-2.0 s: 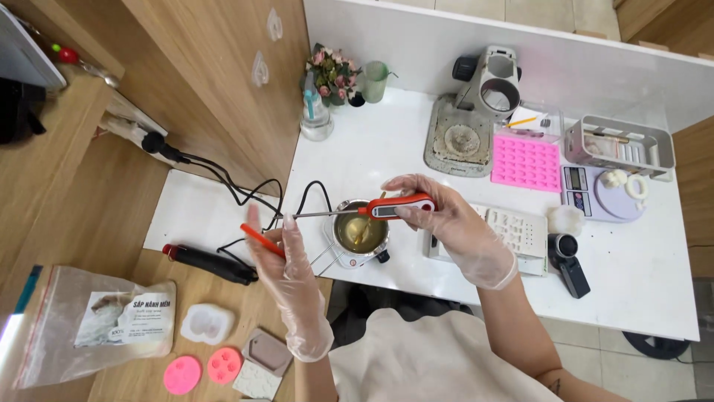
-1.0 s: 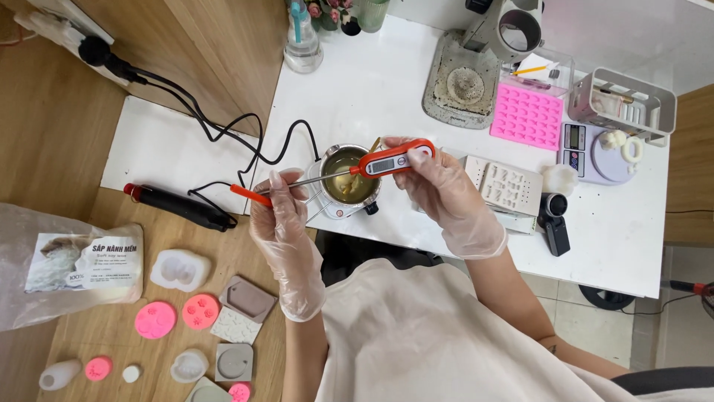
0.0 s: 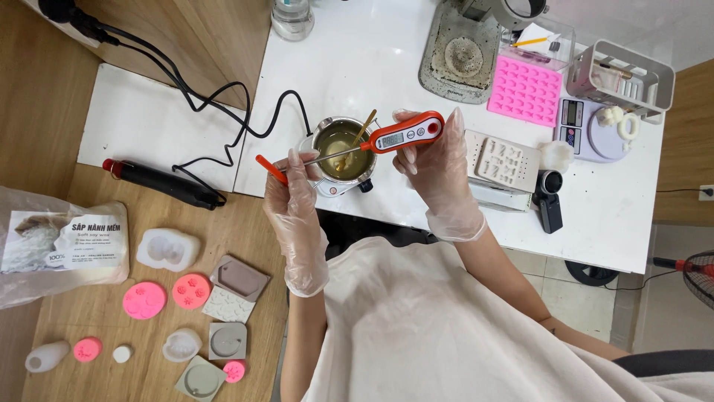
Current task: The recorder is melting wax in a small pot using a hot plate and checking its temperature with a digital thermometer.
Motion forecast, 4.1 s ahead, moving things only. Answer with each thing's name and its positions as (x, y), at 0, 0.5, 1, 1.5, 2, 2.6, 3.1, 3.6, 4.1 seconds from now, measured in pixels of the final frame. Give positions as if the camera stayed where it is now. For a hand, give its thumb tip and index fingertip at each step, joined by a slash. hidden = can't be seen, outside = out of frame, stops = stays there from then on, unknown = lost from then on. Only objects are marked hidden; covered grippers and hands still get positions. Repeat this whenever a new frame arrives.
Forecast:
red digital probe thermometer: (389, 141) (390, 142) (409, 117) (398, 131) (402, 132) stops
red probe cover: (276, 172) (278, 174) (260, 168) (243, 194) (244, 199) (253, 199) (252, 200) stops
left hand: (295, 154)/(312, 156) (296, 156)/(315, 160) (265, 161)/(290, 149) (240, 179)/(262, 170) (238, 181)/(261, 171) (240, 181)/(265, 168) (238, 184)/(261, 167) (238, 186)/(256, 169) (238, 188)/(256, 171)
right hand: (466, 112)/(398, 114) (440, 120)/(395, 118) (437, 107)/(418, 101) (423, 118)/(407, 116) (422, 121)/(410, 122) stops

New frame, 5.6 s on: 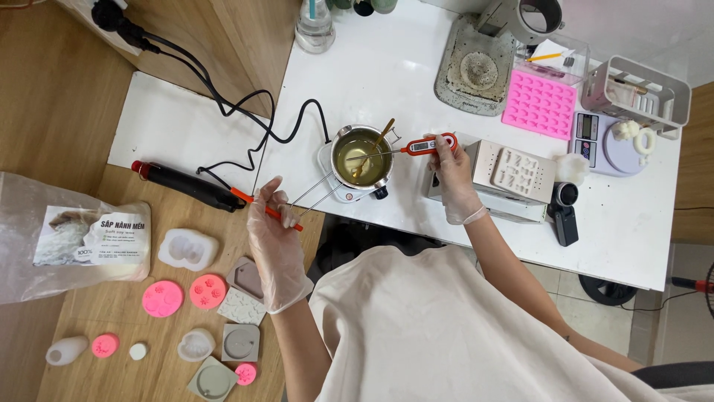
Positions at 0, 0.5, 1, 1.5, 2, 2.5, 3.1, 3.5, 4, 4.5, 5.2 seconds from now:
red digital probe thermometer: (419, 146) (446, 138) (502, 146) (565, 150) (644, 174) (694, 190) (710, 191) (713, 191) (708, 194) (690, 202) (677, 199)
red probe cover: (268, 210) (277, 207) (334, 147) (393, 127) (478, 121) (582, 100) (585, 96) (590, 97) (596, 93) (589, 109) (573, 113)
left hand: (256, 191)/(273, 180) (269, 186)/(285, 177) (319, 124)/(339, 115) (384, 101)/(403, 98) (477, 92)/(496, 91) (584, 73)/(600, 68) (594, 67)/(608, 61) (598, 69)/(612, 64) (604, 64)/(618, 59) (594, 81)/(608, 78) (577, 89)/(588, 86)
right hand: (438, 134)/(429, 138) (469, 128)/(453, 129) (535, 137)/(512, 131) (604, 146)/(579, 138) (684, 177)/(662, 164) outside/(713, 182) outside outside outside outside/(708, 196) outside/(696, 193)

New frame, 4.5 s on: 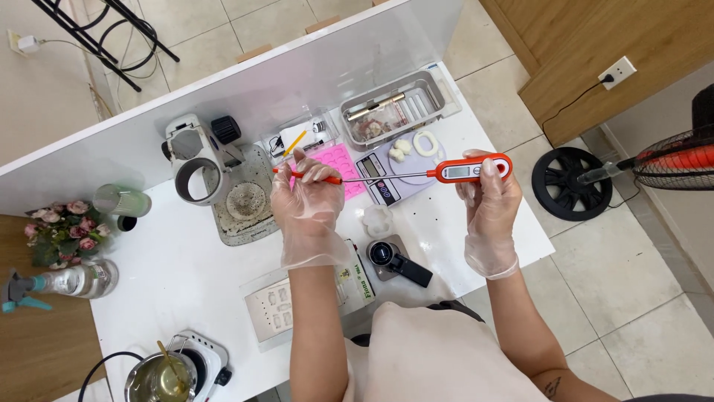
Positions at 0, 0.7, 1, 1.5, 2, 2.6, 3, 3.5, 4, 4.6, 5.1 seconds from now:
red digital probe thermometer: (456, 172) (449, 174) (438, 177) (429, 144) (423, 95) (399, 91) stops
red probe cover: (308, 176) (307, 181) (302, 186) (377, 145) (392, 111) (357, 112) stops
long gold spoon: (171, 363) (171, 363) (171, 363) (171, 363) (171, 363) (171, 363) (171, 363) (171, 363) (160, 378) (171, 363) (167, 367)
left hand: (286, 159)/(293, 148) (288, 168)/(295, 157) (284, 171)/(295, 160) (380, 163)/(381, 169) (342, 284)/(360, 275) (331, 289)/(343, 279) (289, 328)/(308, 320) outside (225, 392)/(203, 376) (223, 394)/(198, 380) (230, 388)/(222, 377)
right hand: (489, 160)/(469, 153) (481, 161)/(461, 154) (467, 165)/(450, 157) (453, 132)/(434, 137) (429, 81)/(432, 85) (364, 91)/(362, 93) (251, 293)/(247, 270) (225, 287)/(230, 266) (201, 326)/(212, 332) (212, 309)/(216, 314) (210, 311)/(215, 317)

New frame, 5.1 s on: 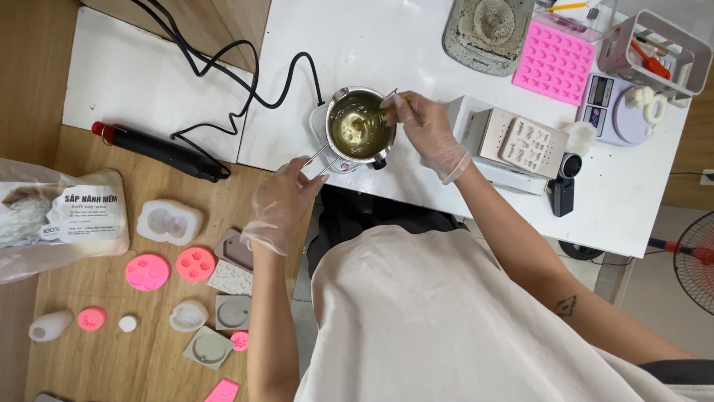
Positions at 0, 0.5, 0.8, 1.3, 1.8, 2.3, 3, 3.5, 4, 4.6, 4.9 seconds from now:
small steel melting pot: (360, 125) (362, 119) (364, 120) (372, 118) (430, 95) (516, 98) (544, 89) (556, 90) (550, 91) (531, 99) (516, 103)
long gold spoon: (377, 114) (376, 122) (383, 123) (395, 110) (495, 100) (580, 121) (593, 110) (582, 115) (573, 117) (570, 128) (567, 141)
left hand: (324, 180)/(312, 163) (328, 169)/(325, 177) (331, 170)/(330, 175) (348, 163)/(340, 179) (390, 159)/(375, 180) (454, 170)/(436, 194) (476, 165)/(463, 188) (482, 165)/(469, 187) (482, 164)/(466, 185) (468, 168)/(457, 189) (458, 170)/(448, 191)
right hand: (399, 95)/(389, 105) (394, 99)/(385, 105) (397, 100)/(388, 107) (403, 98)/(394, 103) (502, 105)/(487, 101) (582, 142)/(553, 141) (590, 113)/(564, 123) (580, 114)/(559, 121) (579, 118)/(559, 122) (583, 127)/(565, 131) (579, 138)/(563, 143)

